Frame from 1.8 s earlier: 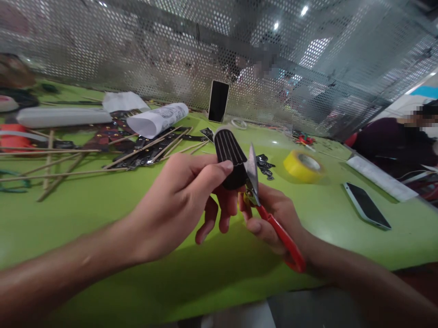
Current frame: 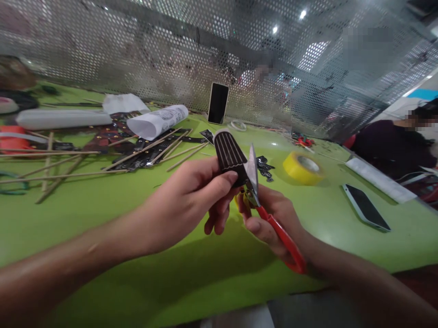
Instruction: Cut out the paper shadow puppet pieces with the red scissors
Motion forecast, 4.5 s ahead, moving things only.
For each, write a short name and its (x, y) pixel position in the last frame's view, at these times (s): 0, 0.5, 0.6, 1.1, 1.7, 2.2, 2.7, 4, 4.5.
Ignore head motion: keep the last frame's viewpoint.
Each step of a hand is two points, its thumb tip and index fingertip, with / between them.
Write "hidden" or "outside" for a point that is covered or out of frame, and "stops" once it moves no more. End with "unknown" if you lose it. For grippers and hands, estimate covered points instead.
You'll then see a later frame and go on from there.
red and yellow scissors: (259, 207) (258, 208) (255, 206) (237, 194) (251, 206) stops
black striped paper puppet piece: (231, 158) (231, 157) (216, 135) (224, 150) (244, 206) (245, 210) (242, 214) (241, 204) (240, 205)
left hand: (241, 176)/(227, 198) (232, 166)/(231, 194) (219, 147)/(216, 172) (224, 161)/(210, 189) (243, 202)/(225, 232) (243, 210)/(239, 224) (242, 216)/(241, 227) (238, 206)/(239, 220) (240, 210)/(239, 221)
right hand: (240, 223)/(236, 206) (236, 228)/(227, 197) (229, 216)/(232, 194) (235, 201)/(231, 183) (242, 204)/(258, 216) (248, 212)/(263, 222) (234, 211)/(258, 230) (242, 203)/(261, 221) (246, 196)/(260, 217)

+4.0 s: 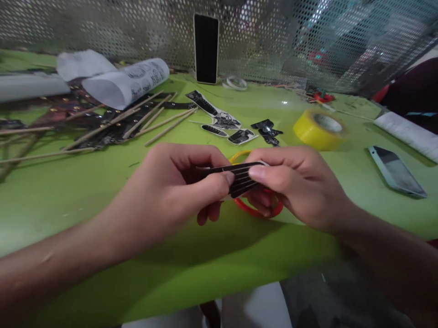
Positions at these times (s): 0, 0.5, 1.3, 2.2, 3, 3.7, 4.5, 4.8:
black striped paper puppet piece: (236, 179) (235, 180) (233, 171) (230, 163) (232, 164) (229, 170) (234, 164) (234, 168)
left hand: (233, 181)/(234, 200) (235, 186)/(233, 200) (252, 206)/(246, 188) (229, 149)/(230, 179) (230, 155)/(232, 169) (221, 152)/(212, 184) (223, 157)/(223, 171) (220, 158)/(219, 176)
right hand: (238, 176)/(266, 199) (243, 167)/(264, 194) (248, 158)/(256, 184) (242, 174)/(252, 200) (245, 174)/(264, 201) (244, 182)/(274, 207) (250, 173)/(269, 201) (250, 178)/(272, 203)

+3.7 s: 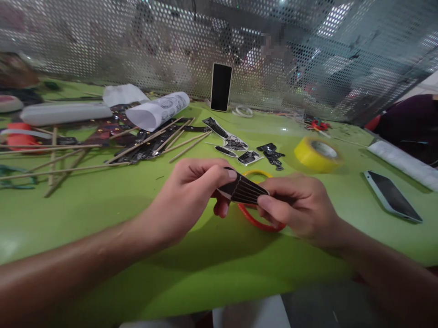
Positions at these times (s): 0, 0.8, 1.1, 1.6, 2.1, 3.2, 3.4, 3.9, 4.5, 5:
red and yellow scissors: (249, 195) (249, 195) (249, 195) (249, 195) (249, 195) (258, 170) (281, 144) (276, 178) (273, 183) (266, 185)
black striped paper puppet piece: (242, 188) (245, 183) (245, 186) (244, 190) (250, 180) (211, 141) (212, 142) (202, 123) (215, 134) (218, 136)
left hand: (236, 173)/(230, 198) (236, 177)/(238, 188) (235, 177)/(235, 192) (234, 177)/(229, 196) (239, 188)/(243, 194) (230, 155)/(226, 171) (227, 157)/(225, 170) (222, 137)/(219, 155) (230, 153)/(225, 168) (232, 158)/(225, 180)
right hand: (253, 198)/(279, 220) (258, 191)/(274, 215) (258, 195)/(277, 217) (258, 198)/(282, 216) (263, 169)/(275, 186) (261, 181)/(254, 153) (268, 179)/(268, 134) (277, 213)/(254, 168) (265, 213)/(246, 173) (261, 221)/(242, 173)

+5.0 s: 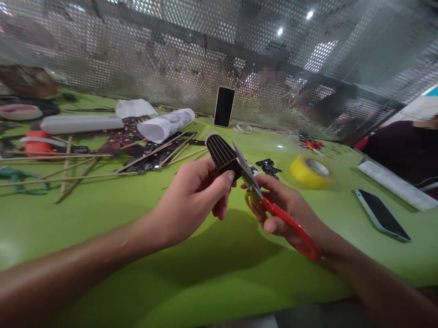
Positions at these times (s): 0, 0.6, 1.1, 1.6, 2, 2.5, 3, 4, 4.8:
red and yellow scissors: (264, 200) (268, 210) (269, 214) (269, 214) (270, 216) (268, 216) (269, 219) (270, 221) (267, 217)
black striped paper puppet piece: (224, 156) (230, 160) (232, 161) (233, 161) (232, 160) (232, 167) (238, 174) stops
left hand: (235, 174)/(229, 194) (244, 181)/(232, 206) (251, 185)/(232, 210) (246, 180)/(233, 213) (246, 180)/(234, 217) (242, 170)/(227, 205) (246, 179)/(233, 213) (249, 180)/(232, 217) (251, 183)/(234, 215)
right hand: (260, 233)/(242, 187) (262, 244)/(244, 203) (253, 238)/(245, 208) (254, 236)/(248, 213) (255, 234)/(253, 219) (253, 236)/(244, 210) (253, 241)/(240, 211) (251, 238)/(247, 220) (246, 232)/(247, 214)

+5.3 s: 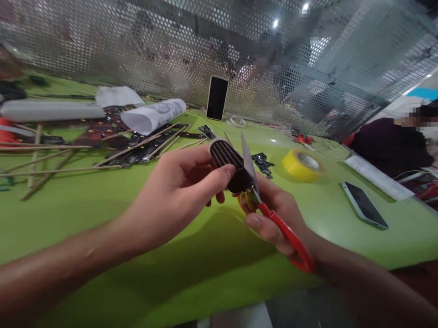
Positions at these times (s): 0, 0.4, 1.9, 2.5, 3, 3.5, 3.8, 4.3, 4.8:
red and yellow scissors: (261, 205) (265, 201) (270, 207) (270, 208) (270, 207) (265, 203) (267, 203) (266, 208) (265, 208)
black striped paper puppet piece: (230, 164) (240, 169) (263, 179) (264, 179) (258, 179) (238, 175) (237, 174) (244, 178) (240, 175)
left hand: (242, 169)/(235, 181) (234, 165)/(220, 181) (245, 181)/(229, 210) (247, 180)/(232, 207) (244, 175)/(226, 210) (245, 180)/(223, 169) (241, 179)/(239, 179) (249, 187)/(230, 210) (249, 190)/(229, 199)
right hand: (236, 218)/(235, 199) (242, 211)/(240, 201) (247, 214)/(257, 220) (246, 216)/(256, 218) (248, 213)/(251, 214) (247, 204)/(245, 202) (248, 205)/(247, 204) (245, 209)/(241, 204) (247, 209)/(250, 211)

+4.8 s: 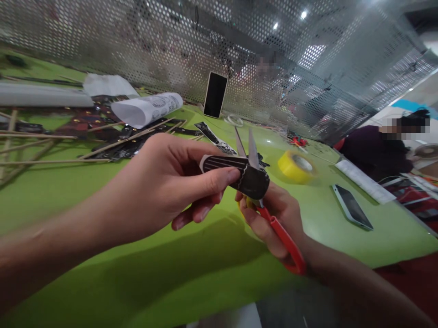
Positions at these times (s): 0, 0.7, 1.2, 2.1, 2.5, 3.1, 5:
black striped paper puppet piece: (239, 174) (247, 177) (245, 178) (225, 162) (224, 161) (226, 163) (228, 164)
left hand: (247, 189)/(227, 198) (258, 200)/(244, 215) (256, 192)/(238, 211) (249, 189)/(246, 175) (247, 183)/(229, 176) (246, 186)/(228, 180) (250, 185)/(235, 190)
right hand: (242, 208)/(246, 211) (242, 209)/(240, 210) (243, 209)/(241, 210) (244, 205)/(240, 194) (245, 212)/(241, 201) (241, 211)/(235, 198) (242, 214)/(236, 210)

